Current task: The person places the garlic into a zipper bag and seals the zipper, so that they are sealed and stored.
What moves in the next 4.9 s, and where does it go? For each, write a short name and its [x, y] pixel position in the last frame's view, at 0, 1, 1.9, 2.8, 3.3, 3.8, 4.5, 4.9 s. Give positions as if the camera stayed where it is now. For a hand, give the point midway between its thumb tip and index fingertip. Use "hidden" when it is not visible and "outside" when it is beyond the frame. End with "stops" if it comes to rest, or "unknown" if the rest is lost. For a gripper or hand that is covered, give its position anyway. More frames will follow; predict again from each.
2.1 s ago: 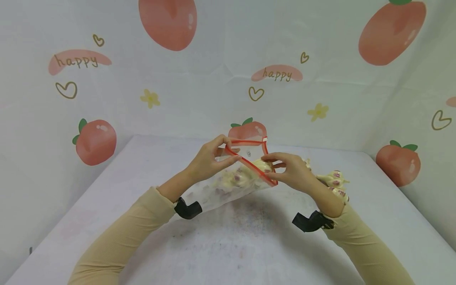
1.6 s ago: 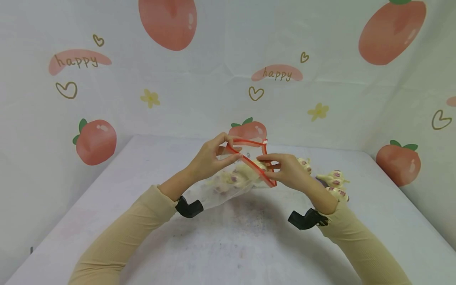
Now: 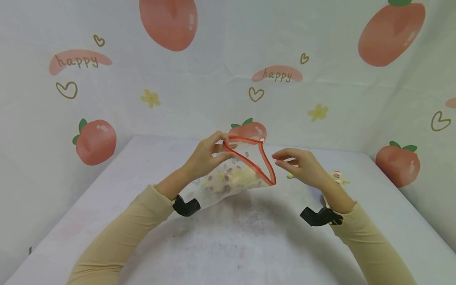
garlic bulb: [302, 167] [302, 167] [302, 167] [301, 168] [300, 167] [301, 166] [301, 158] [299, 154]
right hand: [273, 162] [299, 157] [301, 160] [299, 164] [300, 165] [301, 163] [303, 155] [300, 151]

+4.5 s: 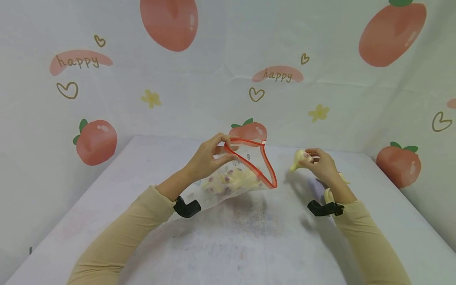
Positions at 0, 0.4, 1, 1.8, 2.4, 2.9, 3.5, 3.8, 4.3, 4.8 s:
garlic bulb: [301, 158] [299, 154] [298, 150] [292, 149] [284, 151] [277, 154] [271, 157] [267, 158] [261, 161] [257, 161]
right hand: [303, 155] [301, 151] [300, 147] [293, 148] [285, 151] [279, 154] [272, 158] [267, 160] [261, 161] [259, 161]

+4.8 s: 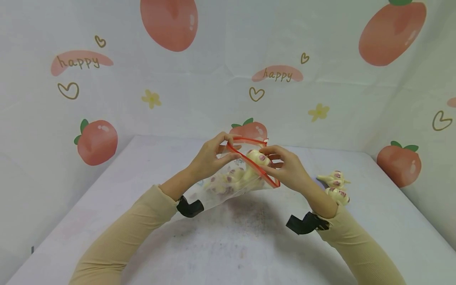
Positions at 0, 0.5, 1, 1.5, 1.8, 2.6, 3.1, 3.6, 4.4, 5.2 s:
clear zipper bag with red seal: [233, 175] [233, 175] [235, 175] [235, 175] [233, 173] [230, 164] [230, 164] [230, 167] stops
garlic bulb: [257, 161] [254, 162] [246, 171] [248, 175] [248, 175] [246, 166] [244, 168] [241, 173] hidden hidden
left hand: [233, 154] [235, 153] [236, 154] [235, 153] [234, 151] [222, 139] [222, 140] [223, 143] [225, 147] [225, 148]
right hand: [259, 160] [256, 160] [252, 163] [263, 160] [274, 159] [295, 159] [310, 158] [326, 166] [333, 185] [334, 195]

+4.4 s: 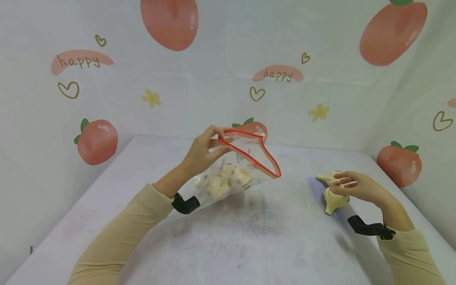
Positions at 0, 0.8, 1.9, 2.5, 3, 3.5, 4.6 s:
garlic bulb: [336, 197] [334, 195] [327, 182] [322, 174] [319, 169] [314, 163] [301, 153]
right hand: [333, 185] [334, 195] [326, 182] [321, 174] [318, 168] [314, 162] [300, 153]

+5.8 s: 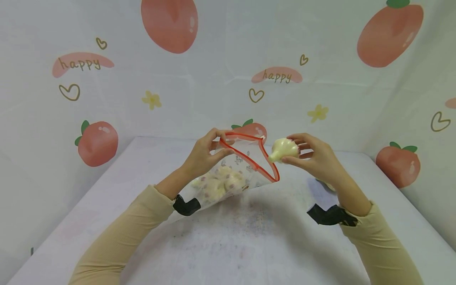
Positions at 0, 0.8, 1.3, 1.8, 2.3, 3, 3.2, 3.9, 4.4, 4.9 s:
garlic bulb: [284, 150] [275, 151] [269, 150] [264, 152] [259, 153] [245, 177] stops
right hand: [284, 150] [274, 150] [268, 149] [263, 152] [257, 153] [256, 156] [256, 157] [274, 156] [294, 156] [315, 157]

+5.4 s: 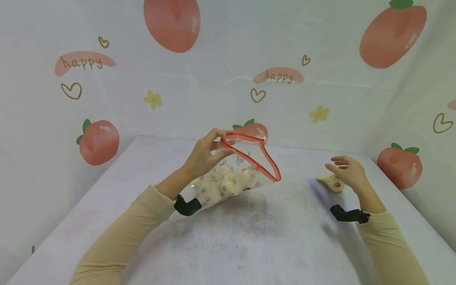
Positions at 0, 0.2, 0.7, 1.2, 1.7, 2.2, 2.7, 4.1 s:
garlic bulb: [335, 184] [335, 184] [335, 184] [335, 182] [335, 181] [333, 178] [328, 172] [315, 157]
right hand: [329, 162] [334, 163] [340, 172] [336, 179] [336, 178] [333, 175] [327, 169] [311, 155]

